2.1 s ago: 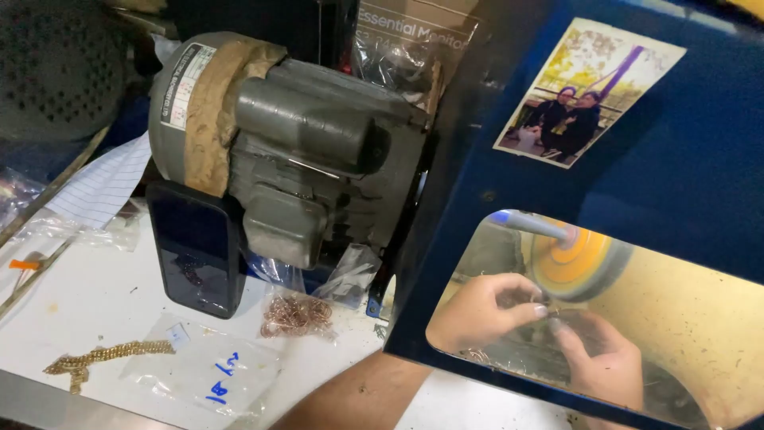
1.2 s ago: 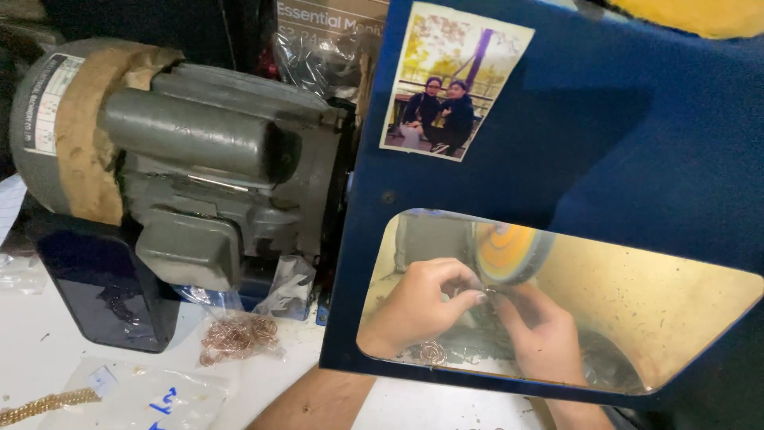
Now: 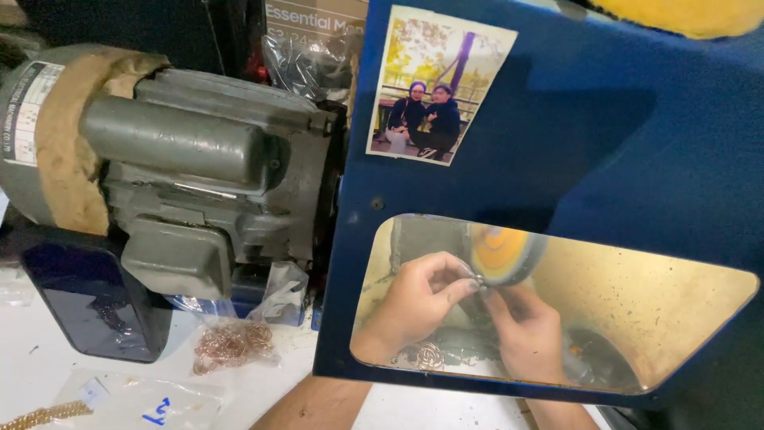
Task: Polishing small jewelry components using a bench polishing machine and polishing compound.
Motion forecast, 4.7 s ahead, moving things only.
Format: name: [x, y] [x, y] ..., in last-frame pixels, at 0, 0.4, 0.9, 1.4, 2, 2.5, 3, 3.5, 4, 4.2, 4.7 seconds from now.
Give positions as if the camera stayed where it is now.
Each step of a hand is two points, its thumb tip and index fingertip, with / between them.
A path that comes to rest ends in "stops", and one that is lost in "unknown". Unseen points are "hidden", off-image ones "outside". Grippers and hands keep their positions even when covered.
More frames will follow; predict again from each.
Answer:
small metal ring: [481, 282] [479, 291] [477, 290] [479, 284] [484, 296] [481, 285] [465, 317] [480, 320] hidden hidden hidden
small metal ring: hidden hidden hidden hidden hidden hidden hidden hidden hidden outside [479, 303]
left hand: [476, 282]/[475, 281] [475, 284]/[474, 285] [467, 289]/[469, 286] [473, 280]/[478, 277] [479, 295]/[481, 294] [476, 280]/[479, 277] [459, 270]/[459, 282] [459, 274]/[459, 283] [459, 277]/[461, 285] [459, 278]/[462, 286] [474, 310]/[477, 299]
right hand: [484, 290]/[481, 278] [484, 301]/[476, 289] [484, 300]/[481, 288] [487, 286]/[476, 283] [497, 304]/[491, 300] [489, 288]/[477, 281] [475, 322]/[463, 318] [495, 325]/[481, 317] outside outside [479, 311]/[482, 292]

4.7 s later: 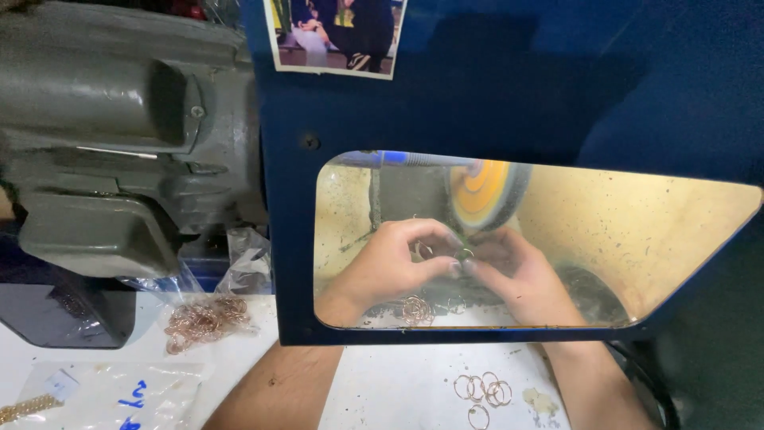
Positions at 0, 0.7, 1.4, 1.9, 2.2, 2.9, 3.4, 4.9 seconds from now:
small metal ring: [464, 256] [466, 256] [467, 237] [469, 242] [464, 249] [474, 244] [472, 232] [458, 229]
left hand: [459, 263]/[462, 252] [464, 259]/[464, 256] [461, 233]/[469, 231] [462, 238]/[468, 240] [467, 256]/[464, 244] [468, 246]/[471, 251] [469, 231]/[475, 238] [457, 237]/[451, 235]
right hand: [465, 264]/[468, 244] [471, 261]/[468, 246] [475, 240]/[466, 242] [473, 251]/[469, 248] [463, 261]/[464, 257] [481, 245]/[463, 242] [480, 237]/[463, 232] [472, 259]/[466, 235]

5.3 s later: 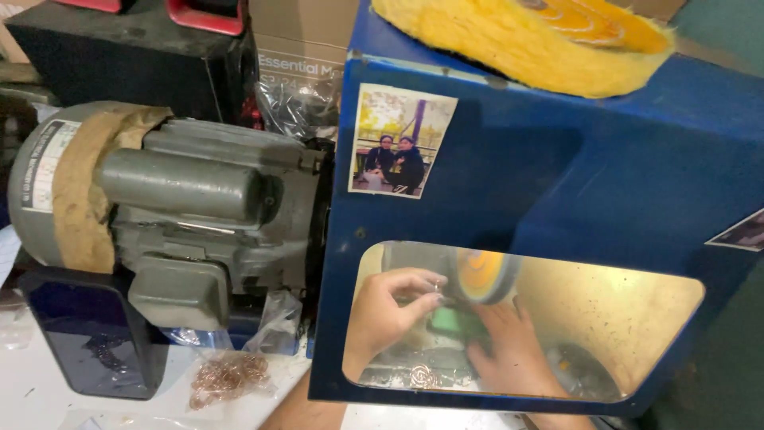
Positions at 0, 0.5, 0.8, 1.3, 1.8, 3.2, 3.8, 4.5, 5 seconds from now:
small metal ring: [438, 290] [428, 278] [429, 277] [427, 275] [440, 293] [466, 311] [466, 306] [469, 309] [478, 326]
green polishing compound bar: [451, 321] [469, 315] [472, 316] [480, 318] [456, 328] hidden hidden hidden hidden
left hand: [441, 298]/[443, 294] [434, 286]/[425, 271] [435, 289]/[424, 265] [432, 286]/[426, 270] [441, 300]/[435, 290] [469, 311]/[472, 328] [465, 305]/[472, 316] [468, 306]/[469, 318] [482, 335]/[480, 343]
right hand: [474, 347]/[460, 301] [476, 313]/[461, 296] [466, 320]/[458, 310] [470, 324]/[467, 300] [468, 329]/[464, 303] [471, 315]/[455, 311] [469, 312]/[459, 320] [471, 311]/[457, 312] [480, 330]/[469, 329]

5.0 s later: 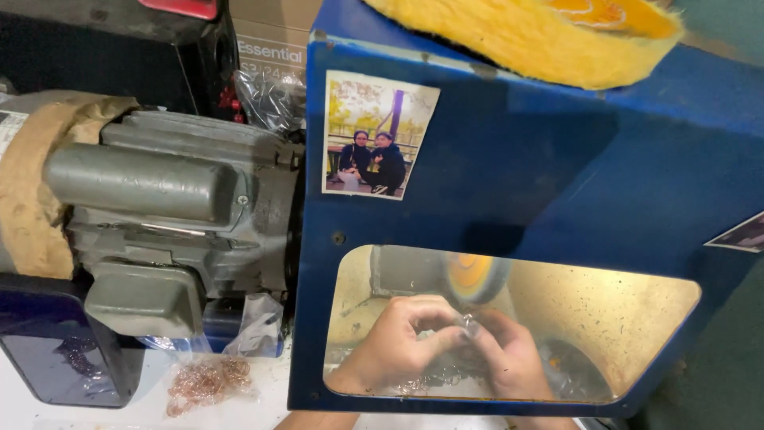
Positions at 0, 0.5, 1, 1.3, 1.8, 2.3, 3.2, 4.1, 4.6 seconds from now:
small metal ring: [467, 321] [466, 314] [465, 324] [462, 320] [457, 306] [463, 307] [469, 303] [457, 305] [454, 311]
left hand: [470, 331]/[468, 339] [468, 321]/[471, 326] [469, 334]/[467, 337] [467, 328]/[470, 334] [455, 305]/[463, 311] [457, 308]/[462, 310] [465, 306]/[466, 307] [457, 306]/[456, 316] [453, 316]/[452, 321]
right hand: [469, 325]/[458, 323] [466, 318]/[452, 317] [465, 324]/[457, 333] [465, 322]/[453, 326] [459, 308]/[448, 316] [464, 310]/[452, 309] [469, 305]/[458, 304] [462, 313]/[449, 308] [457, 317]/[450, 310]

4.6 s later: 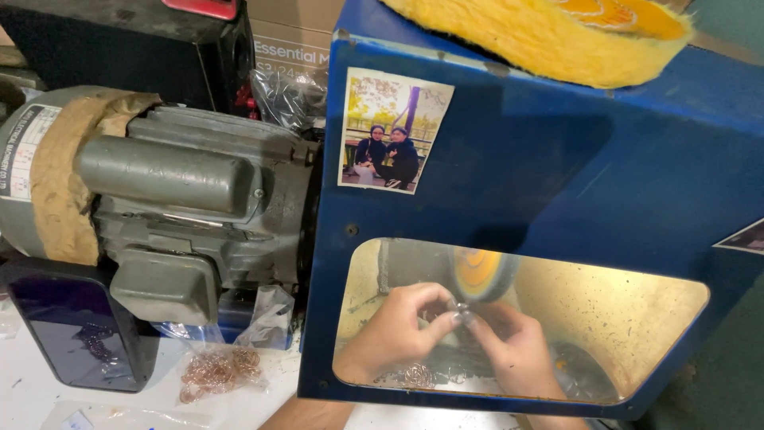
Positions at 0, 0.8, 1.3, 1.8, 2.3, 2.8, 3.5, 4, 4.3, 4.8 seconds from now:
small metal ring: [462, 311] [461, 300] [462, 308] [466, 315] [466, 303] [475, 300] [469, 293] [470, 296] [470, 304] [464, 294]
left hand: [461, 316]/[460, 321] [464, 304]/[461, 312] [462, 314]/[456, 320] [473, 331]/[464, 321] [468, 310]/[460, 310] [473, 301]/[470, 302] [469, 298]/[463, 302] [472, 301]/[467, 304] [461, 306]/[459, 308] [462, 295]/[460, 305]
right hand: [465, 317]/[458, 311] [471, 310]/[455, 307] [472, 315]/[462, 309] [474, 316]/[468, 315] [471, 311]/[469, 296] [482, 302]/[472, 295] [480, 297]/[471, 296] [483, 301]/[476, 292] [479, 314]/[471, 303] [473, 302]/[462, 298]

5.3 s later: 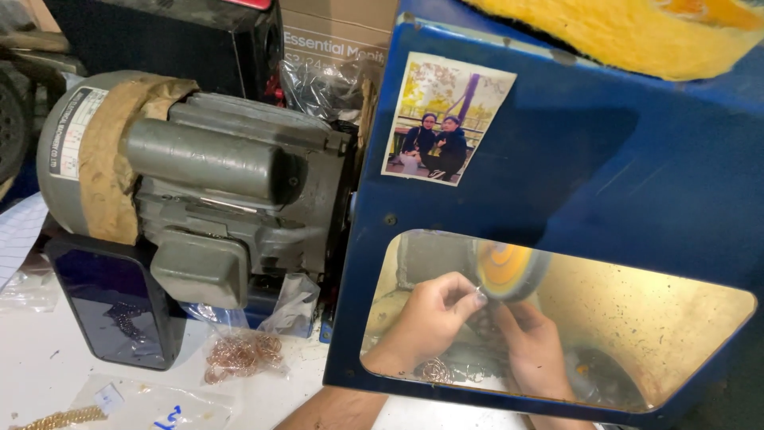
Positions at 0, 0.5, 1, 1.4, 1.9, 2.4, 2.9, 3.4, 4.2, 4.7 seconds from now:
small metal ring: [483, 294] [485, 313] [489, 303] [491, 304] [489, 309] [485, 300] [484, 298] [488, 319] [482, 312] [500, 304]
left hand: [484, 294]/[482, 306] [483, 314]/[479, 311] [488, 299]/[491, 302] [487, 305]/[488, 305] [485, 314]/[480, 314] [480, 304]/[481, 303] [486, 302]/[486, 305] [485, 316]/[488, 312] [474, 303]/[482, 301] [496, 308]/[494, 300]
right hand: [493, 304]/[483, 305] [491, 323]/[489, 310] [496, 307]/[486, 303] [493, 309]/[482, 307] [486, 311]/[476, 305] [486, 300]/[476, 292] [491, 304]/[482, 302] [489, 333]/[489, 318] [482, 331]/[481, 314] [498, 308]/[496, 302]

